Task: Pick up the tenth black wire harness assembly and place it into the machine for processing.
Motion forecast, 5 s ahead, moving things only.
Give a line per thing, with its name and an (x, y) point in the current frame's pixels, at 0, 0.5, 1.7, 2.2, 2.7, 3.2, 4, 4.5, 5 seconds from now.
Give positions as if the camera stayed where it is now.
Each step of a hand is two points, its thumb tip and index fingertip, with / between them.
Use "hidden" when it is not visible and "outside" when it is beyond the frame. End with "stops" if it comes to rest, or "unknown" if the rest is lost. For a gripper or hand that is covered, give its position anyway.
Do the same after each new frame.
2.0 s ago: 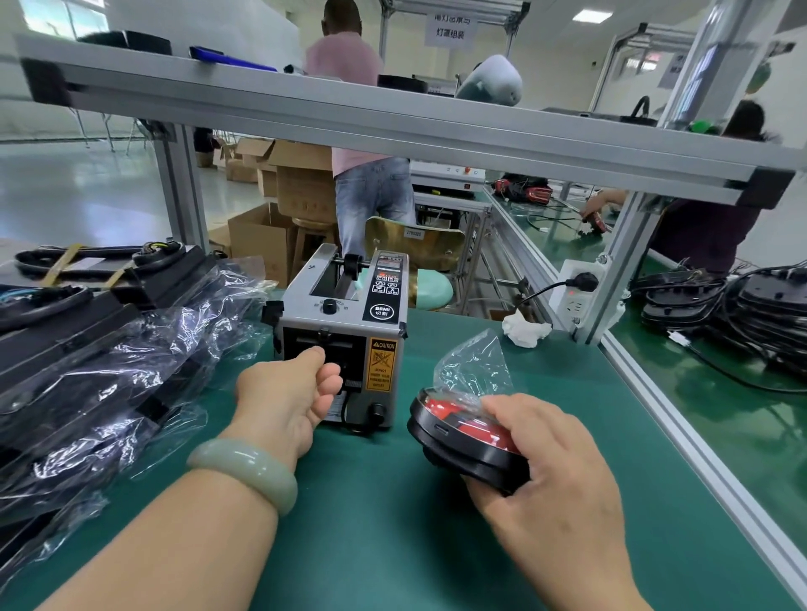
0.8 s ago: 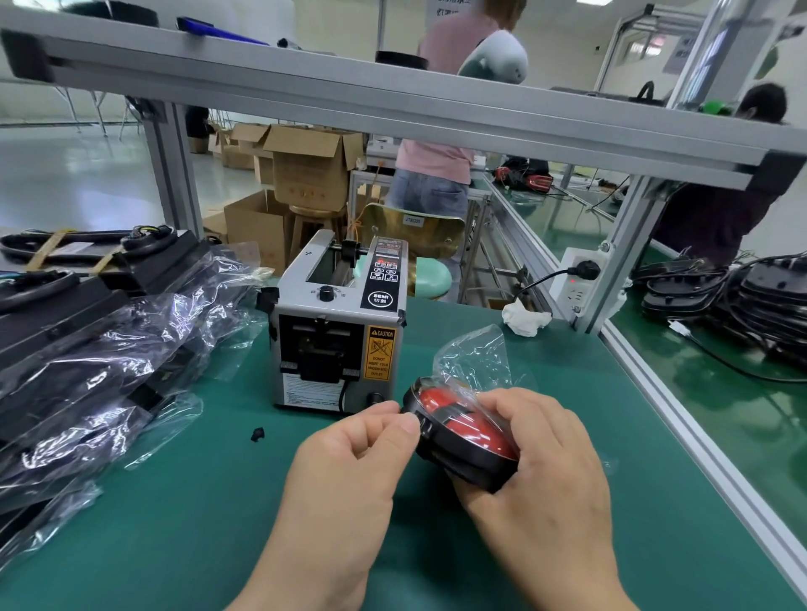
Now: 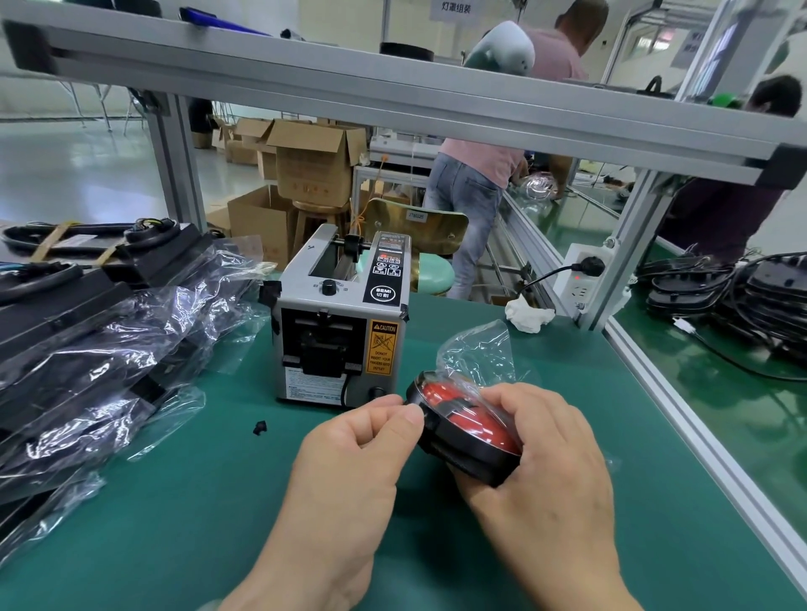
red and black lamp assembly with wire harness: (465, 427) (465, 427) (461, 428) (473, 424) (479, 419) (484, 413) (467, 421) (461, 423) (455, 427)
left hand: (421, 404)/(437, 404) (426, 406)/(442, 408) (422, 414)/(413, 408) (394, 386)/(435, 385) (412, 387)/(439, 381) (421, 412)/(427, 404) (423, 412)/(420, 429) (417, 407)/(413, 427) (405, 409)/(414, 422)
right hand: (457, 471)/(476, 400) (456, 471)/(475, 400) (452, 472)/(471, 400) (453, 461)/(480, 393) (454, 455)/(483, 391) (466, 434)/(509, 375) (462, 439)/(487, 380) (455, 446)/(472, 385) (446, 450)/(466, 393)

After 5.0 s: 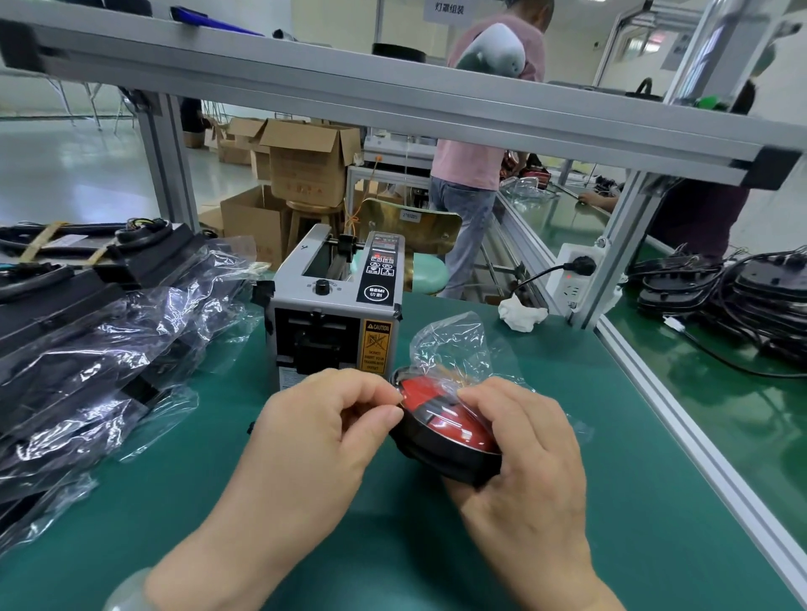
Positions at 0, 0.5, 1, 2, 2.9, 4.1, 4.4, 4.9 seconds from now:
left hand: (398, 407)/(407, 420) (404, 419)/(402, 426) (390, 405)/(394, 419) (410, 407)/(400, 436) (311, 341)/(312, 354) (398, 370)/(402, 401) (419, 395)/(430, 415) (426, 393)/(433, 416)

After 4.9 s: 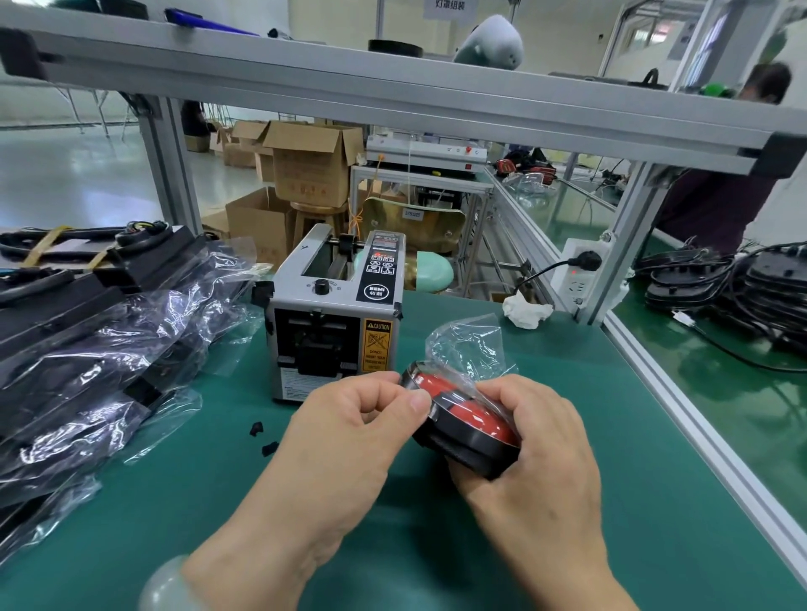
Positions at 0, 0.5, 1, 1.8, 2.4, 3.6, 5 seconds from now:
red and black lamp assembly with wire harness: (462, 420) (461, 421) (459, 421) (442, 416) (436, 430) (434, 428) (434, 441)
left hand: (425, 393)/(433, 416) (435, 396)/(431, 402) (437, 388)/(416, 362) (377, 445)/(395, 373) (360, 390)/(374, 374) (316, 334)/(321, 341) (378, 399)/(394, 414)
right hand: (449, 457)/(467, 391) (451, 461)/(468, 392) (450, 459)/(468, 390) (451, 474)/(502, 337) (448, 498)/(467, 402) (461, 466)/(456, 400) (450, 483)/(445, 412)

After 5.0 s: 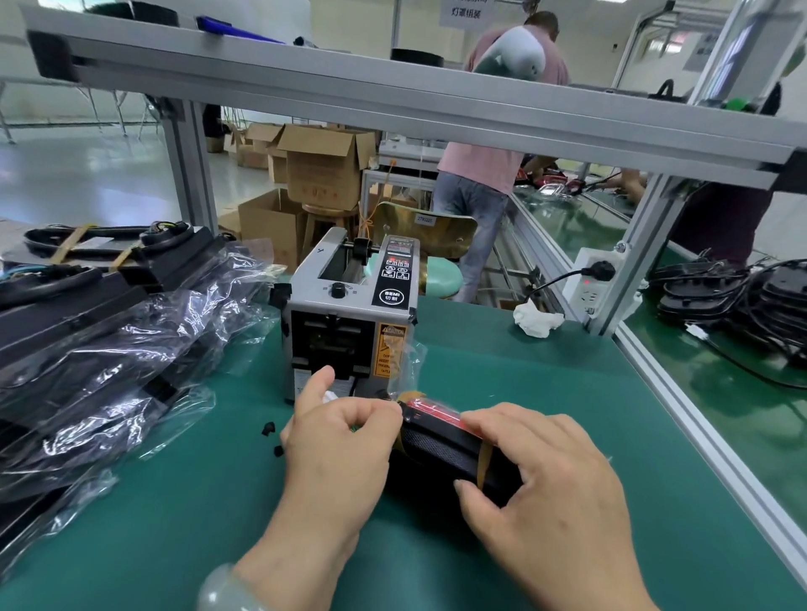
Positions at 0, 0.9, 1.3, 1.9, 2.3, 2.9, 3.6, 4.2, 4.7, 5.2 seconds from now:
red and black lamp assembly with wire harness: (448, 447) (443, 454) (441, 455) (441, 454) (442, 453) (443, 453) (436, 447) (464, 445) (515, 452) (508, 447)
left hand: (393, 402)/(409, 419) (390, 410)/(411, 427) (405, 408)/(416, 425) (404, 414)/(408, 425) (401, 410)/(409, 429) (406, 415)/(410, 430) (375, 379)/(399, 380) (413, 389)/(407, 376) (341, 354)/(346, 348) (330, 333)/(330, 344)
right hand: (463, 489)/(460, 418) (451, 507)/(456, 438) (453, 506)/(455, 436) (448, 509)/(451, 436) (450, 508)/(452, 435) (453, 506)/(452, 435) (451, 505)/(454, 433) (494, 541)/(493, 419) (509, 479)/(532, 394) (504, 472)/(529, 402)

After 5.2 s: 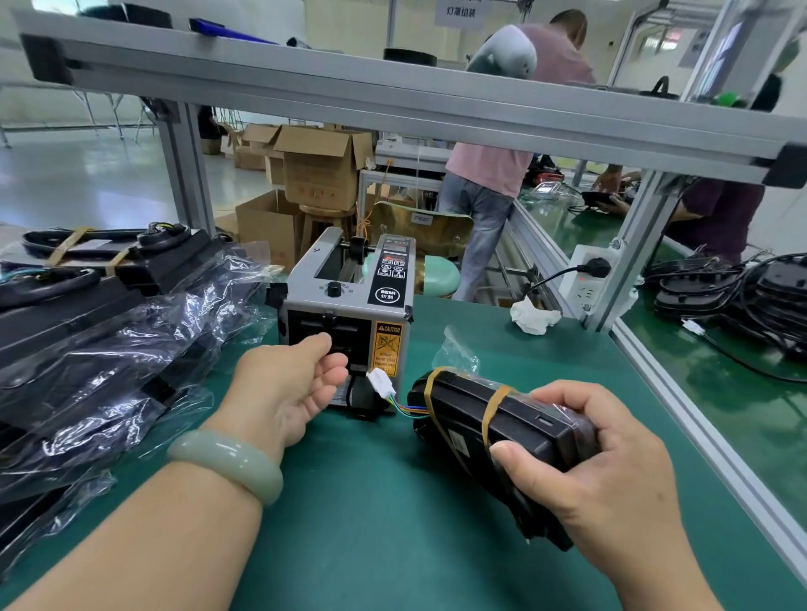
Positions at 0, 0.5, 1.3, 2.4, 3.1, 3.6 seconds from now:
red and black lamp assembly with wire harness: (502, 441) (497, 441) (473, 452) (470, 456) stops
left hand: (327, 332)/(327, 343) (323, 339)/(332, 344) (476, 460)/(485, 474) (494, 471)/(502, 492) (494, 482)/(472, 475) (512, 464)/(473, 430)
right hand: (498, 466)/(523, 397) (492, 459)/(521, 408) (544, 386)/(559, 464) (547, 390)/(555, 464) (547, 394)/(541, 467) (548, 390)/(557, 464)

